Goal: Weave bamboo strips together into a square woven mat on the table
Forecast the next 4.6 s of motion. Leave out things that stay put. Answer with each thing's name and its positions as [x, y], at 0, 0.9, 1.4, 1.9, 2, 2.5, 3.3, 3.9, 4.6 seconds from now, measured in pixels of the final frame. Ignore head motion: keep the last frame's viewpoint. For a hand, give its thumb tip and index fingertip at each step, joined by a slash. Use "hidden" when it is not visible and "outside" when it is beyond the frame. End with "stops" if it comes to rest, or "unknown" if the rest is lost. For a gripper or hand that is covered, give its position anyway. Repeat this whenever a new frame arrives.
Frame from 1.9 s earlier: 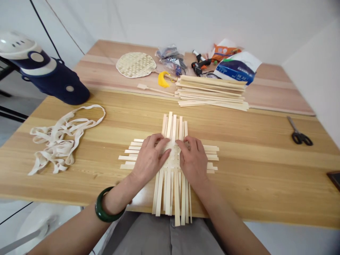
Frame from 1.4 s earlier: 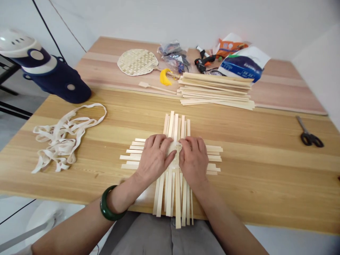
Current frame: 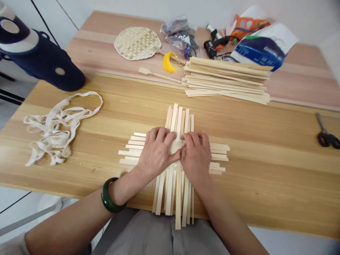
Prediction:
cross-shaped woven bamboo mat: [176, 153] [178, 155] [177, 159] [176, 159] [176, 159] [177, 158] [174, 166] [176, 174] [180, 177]
left hand: [181, 149]/[176, 138] [180, 151]/[176, 135] [171, 156]/[174, 144] [172, 156]/[178, 146] [172, 156]/[178, 146] [171, 156]/[178, 146] [163, 152]/[158, 146] [165, 158]/[150, 154] [173, 158]/[153, 156]
right hand: [188, 145]/[180, 140] [199, 144]/[190, 138] [198, 156]/[187, 147] [195, 156]/[186, 146] [197, 156]/[187, 145] [199, 143]/[197, 147] [201, 149]/[199, 152] [206, 156]/[206, 161] [206, 166]/[210, 167]

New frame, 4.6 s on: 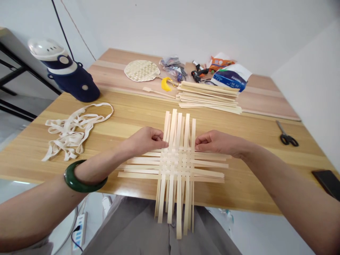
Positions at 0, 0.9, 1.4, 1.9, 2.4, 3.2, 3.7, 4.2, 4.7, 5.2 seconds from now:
cross-shaped woven bamboo mat: [177, 161] [175, 152] stops
left hand: [171, 146]/[156, 145] [167, 137]/[155, 138] [179, 151]/[185, 133] [179, 155]/[184, 133] [178, 157]/[184, 131] [182, 154]/[180, 136] stops
right hand: [196, 151]/[199, 154] [193, 143]/[199, 147] [192, 137]/[197, 141] [186, 142]/[182, 137] [186, 142]/[181, 137] [194, 141]/[188, 135] [192, 142]/[187, 137] stops

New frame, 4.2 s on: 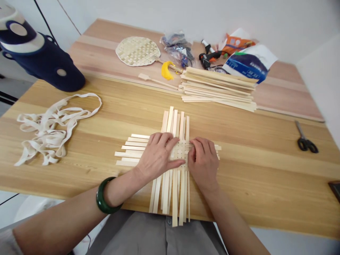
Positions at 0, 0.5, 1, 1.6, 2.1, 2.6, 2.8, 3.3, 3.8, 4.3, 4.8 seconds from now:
left hand: [184, 162]/[178, 141] [183, 162]/[178, 140] [183, 162]/[179, 140] [172, 155]/[171, 139] [179, 159]/[172, 140] [183, 161]/[172, 137] [184, 160]/[178, 139] [184, 157]/[178, 140] stops

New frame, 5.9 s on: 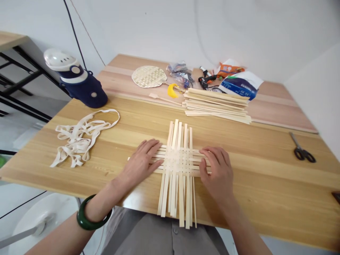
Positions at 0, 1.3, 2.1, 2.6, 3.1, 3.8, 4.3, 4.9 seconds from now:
cross-shaped woven bamboo mat: [178, 161] [178, 159] [167, 132] [179, 139] [173, 136] [174, 141] [176, 140] [175, 153]
left hand: [162, 160]/[164, 145] [160, 166]/[155, 168] [161, 142]/[165, 149] [179, 153]/[179, 152] [175, 151]/[173, 154] [176, 154]/[176, 156] [176, 155]/[176, 158] [172, 163]/[171, 178]
right hand: [204, 160]/[199, 153] [198, 160]/[199, 162] [257, 129]/[237, 123] [193, 154]/[186, 151] [180, 170]/[175, 172] [179, 172]/[173, 175] [180, 172]/[173, 175] [226, 131]/[220, 137]

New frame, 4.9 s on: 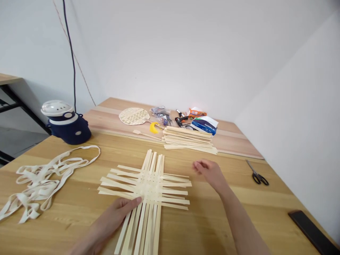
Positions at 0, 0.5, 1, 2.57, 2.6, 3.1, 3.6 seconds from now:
single bamboo strip: hidden hidden [188, 141] [148, 196] [148, 195] [145, 203] [154, 192]
left hand: [147, 200]/[146, 218] [146, 202]/[136, 220] [143, 199]/[131, 219] [135, 184]/[142, 193] [136, 184]/[142, 195] [140, 189]/[142, 205] [133, 179]/[134, 194]
right hand: [194, 163]/[191, 168] [187, 148]/[185, 148] [184, 142]/[182, 141] [144, 200]/[152, 204] [144, 200]/[151, 204] [145, 206]/[153, 213] [151, 193]/[148, 190]

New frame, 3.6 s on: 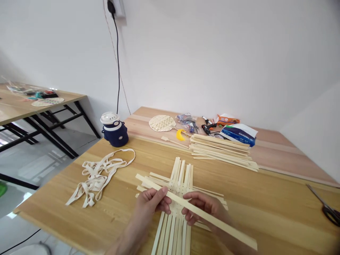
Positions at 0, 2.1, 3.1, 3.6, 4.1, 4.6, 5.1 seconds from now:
single bamboo strip: [190, 207] [183, 214] [236, 217] [241, 213] [245, 215] [244, 206] [244, 193]
left hand: [169, 188]/[169, 204] [182, 204]/[181, 217] [159, 203]/[166, 200] [182, 214]/[180, 191] [188, 220]/[180, 185] [185, 223]/[179, 191] [182, 184]/[184, 177]
right hand: [188, 207]/[181, 202] [193, 214]/[187, 203] [235, 218]/[235, 221] [236, 210]/[232, 207] [235, 207]/[232, 207] [230, 199]/[230, 205] [233, 189]/[233, 192]

